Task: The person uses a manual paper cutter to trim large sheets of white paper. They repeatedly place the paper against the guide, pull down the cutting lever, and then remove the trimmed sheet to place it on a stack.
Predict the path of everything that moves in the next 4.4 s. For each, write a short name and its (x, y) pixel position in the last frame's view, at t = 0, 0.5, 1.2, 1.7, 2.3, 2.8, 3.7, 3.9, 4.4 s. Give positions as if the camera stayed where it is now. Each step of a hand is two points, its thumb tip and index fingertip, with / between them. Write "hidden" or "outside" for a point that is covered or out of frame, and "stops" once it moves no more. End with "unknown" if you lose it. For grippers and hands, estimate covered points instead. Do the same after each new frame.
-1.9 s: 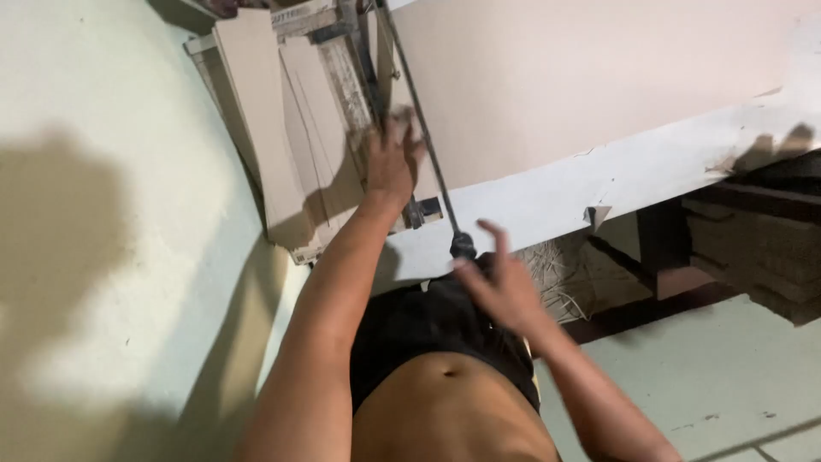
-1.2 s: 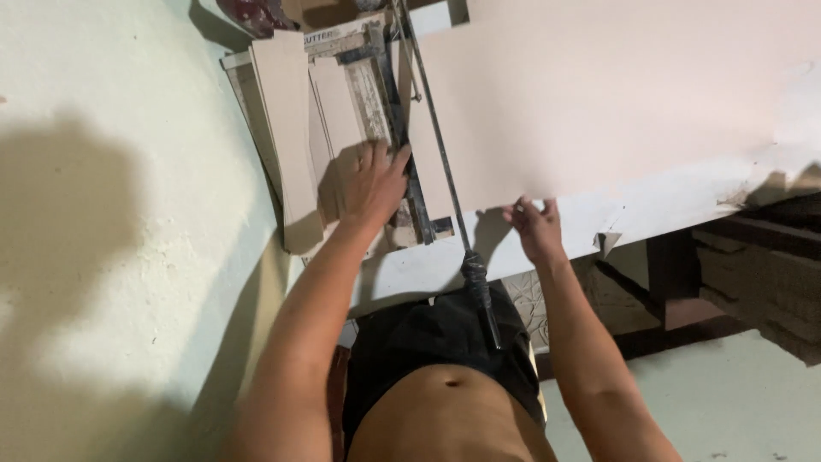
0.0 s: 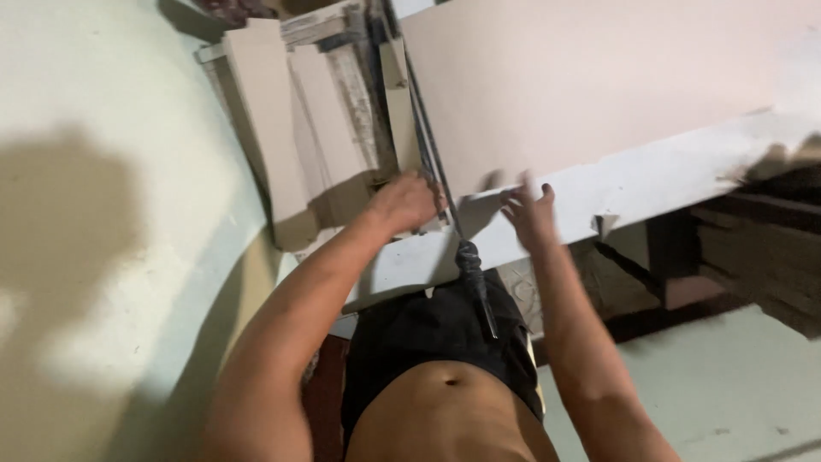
large pale paper sheet: (593, 77) (570, 81) (577, 78) (574, 81) (556, 84) (556, 84) (558, 109) (546, 93) (553, 94)
narrow paper strip: hidden hidden (410, 104) (337, 132) (327, 116) (327, 116) hidden hidden hidden
narrow paper strip: hidden hidden hidden hidden hidden (410, 110) (342, 131) (336, 127) (336, 127)
left hand: (424, 202)/(419, 213) (421, 179)/(406, 117) (422, 184)/(405, 115) (375, 207)/(377, 213) (418, 181)/(399, 113) (420, 181)/(403, 115) (383, 186)/(391, 178) (424, 187)/(405, 126) (421, 191)/(406, 121)
right hand: (517, 189)/(548, 184) (500, 181)/(506, 181) (452, 270)/(467, 232) (533, 170)/(541, 172) (483, 194)/(486, 203) (451, 252)/(462, 229) (518, 203)/(525, 203) (502, 188)/(504, 183) (458, 266)/(467, 231)

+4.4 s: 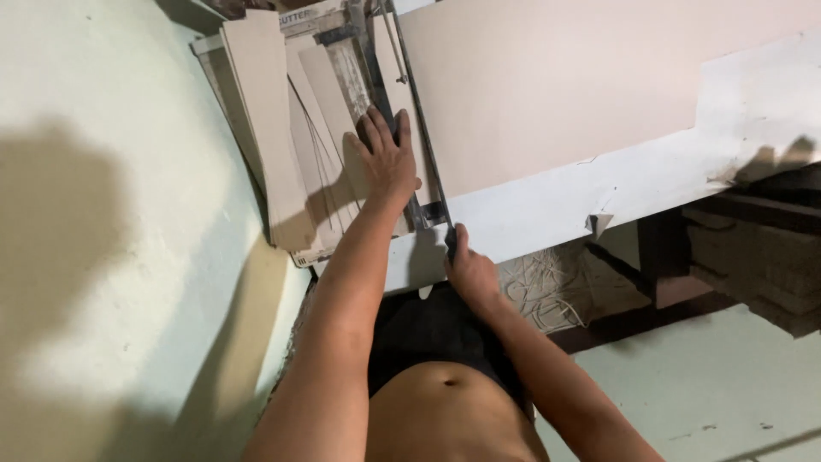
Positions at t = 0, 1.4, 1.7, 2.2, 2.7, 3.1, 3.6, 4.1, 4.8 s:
large pale paper sheet: (554, 83) (703, 128) (575, 70) (590, 80) (573, 108) (563, 84) (547, 76) (550, 78) (565, 68)
black metal clamp bar: (387, 118) (398, 116) (398, 116) (398, 116) (398, 116) (394, 114) (394, 116) (395, 117) (400, 107)
narrow paper strip: (403, 100) (340, 113) (347, 119) stops
left hand: (418, 180)/(404, 108) (370, 180)/(377, 157) (394, 204)/(390, 171) (406, 218)/(397, 181) (406, 225)/(397, 195) (406, 204)/(400, 178) (405, 160)/(398, 130) (434, 177)/(413, 109) (423, 175)/(408, 108)
right hand: (454, 257)/(464, 222) outside (651, 71)/(654, 54) (567, 153)/(567, 167) (547, 186)/(550, 194) (532, 160)/(532, 165) (529, 149)/(527, 158) (528, 150)/(526, 160) (466, 280)/(478, 227)

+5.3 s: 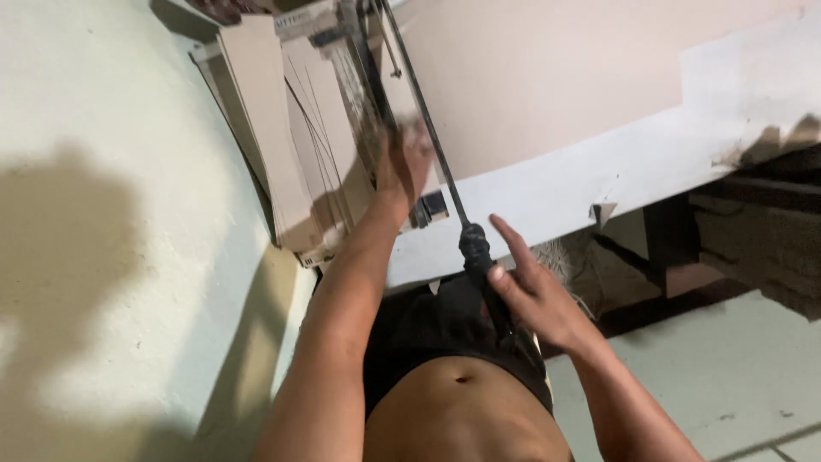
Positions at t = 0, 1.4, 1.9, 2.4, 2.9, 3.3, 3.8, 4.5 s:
large pale paper sheet: (545, 67) (545, 67) (545, 67) (545, 67) (619, 69) (633, 25) (631, 90) (521, 74)
narrow paper strip: (404, 100) (333, 116) stops
left hand: (395, 120)/(405, 103) (359, 178)/(370, 170) (374, 179)/(378, 169) (395, 147)/(386, 129) (389, 171)/(383, 152) (394, 187)/(386, 171) (384, 195)/(377, 181) (408, 168)/(393, 129)
right hand: (493, 267)/(494, 213) (415, 118)/(415, 112) (427, 106)/(433, 105) (556, 231)/(561, 232) (584, 157)/(594, 165) (598, 107)/(606, 108) (598, 186)/(601, 189) (499, 157)/(498, 162)

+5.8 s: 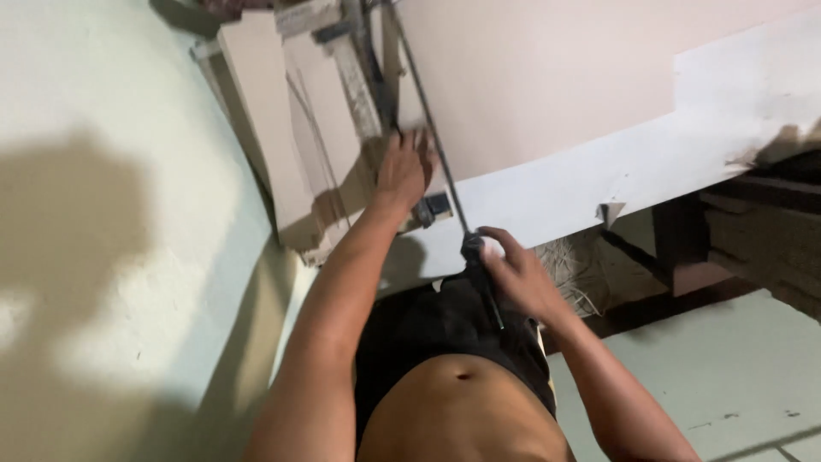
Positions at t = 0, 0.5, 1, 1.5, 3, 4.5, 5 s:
large pale paper sheet: (539, 71) (529, 97) (531, 70) (531, 70) (531, 70) (521, 93) (520, 79)
black metal clamp bar: (391, 115) (391, 115) (392, 109) (383, 100) (403, 127) (392, 113) (392, 112)
narrow paper strip: (410, 100) (337, 114) (329, 100) (329, 100) hidden hidden hidden
left hand: (436, 148)/(414, 134) (382, 178)/(392, 156) (421, 177)/(400, 103) (426, 168)/(416, 110) (405, 217)/(397, 196) (406, 159)/(395, 132) (423, 173)/(401, 101)
right hand: (486, 242)/(491, 222) (514, 178)/(522, 186) (469, 216)/(487, 190) (459, 264)/(485, 218) (790, 11)/outside (515, 185)/(519, 192) (478, 229)/(490, 192)

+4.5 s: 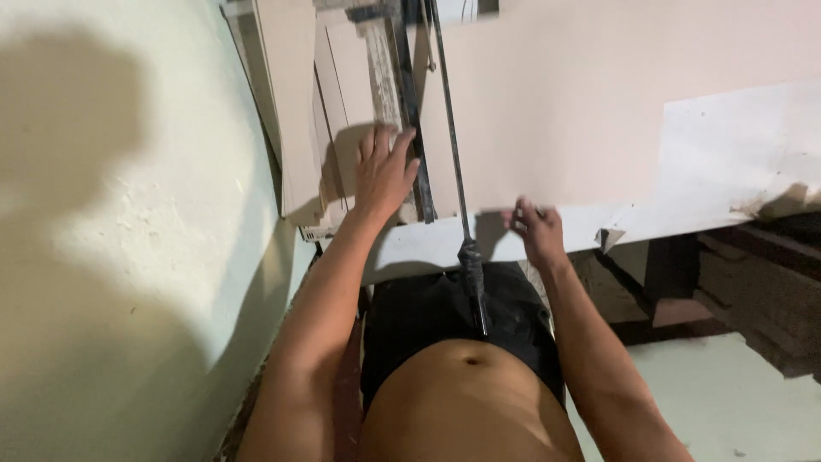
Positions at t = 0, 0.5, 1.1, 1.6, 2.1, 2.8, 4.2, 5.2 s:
large pale paper sheet: (541, 113) (542, 98) (542, 98) (542, 98) (529, 124) (521, 113) stops
narrow paper strip: hidden hidden (431, 101) (432, 98) (358, 103) (353, 98) hidden hidden
left hand: (418, 160)/(412, 132) (432, 174)/(421, 100) (431, 175)/(421, 106) (447, 148)/(429, 136) (390, 179)/(401, 162) (429, 175)/(423, 106) (431, 182)/(423, 109) (402, 184)/(401, 175)
right hand: (520, 199)/(523, 207) (478, 241)/(495, 205) (457, 263)/(468, 223) (466, 289)/(493, 238) (514, 199)/(519, 210) (438, 296)/(478, 236) (479, 222)/(486, 214) (518, 197)/(521, 208)

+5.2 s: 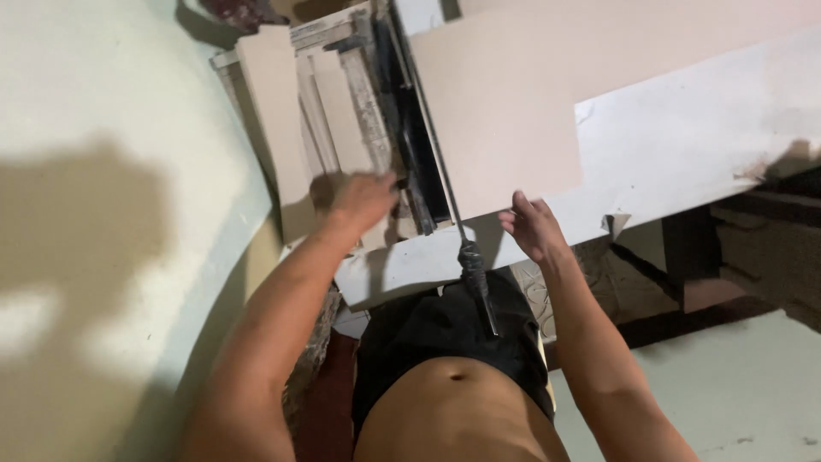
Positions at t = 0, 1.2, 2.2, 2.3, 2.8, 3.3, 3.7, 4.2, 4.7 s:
large pale paper sheet: (500, 113) (476, 106) (476, 106) (476, 106) (476, 106) (473, 108) (452, 109) stops
narrow paper strip: hidden hidden hidden (414, 113) (414, 113) (351, 143) (340, 126) stops
left hand: (398, 196)/(396, 188) (431, 191)/(424, 195) (424, 188)/(405, 123) (424, 189)/(407, 124) (423, 182)/(415, 123) (388, 216)/(388, 218) (425, 185)/(405, 128) (424, 186)/(404, 123) (437, 188)/(430, 167)
right hand: (514, 193)/(519, 204) (497, 217)/(496, 221) (444, 280)/(479, 223) (455, 274)/(470, 231) (458, 275)/(473, 228) (523, 177)/(530, 150) (499, 177)/(506, 150) (443, 294)/(473, 236) (474, 258)/(488, 226)

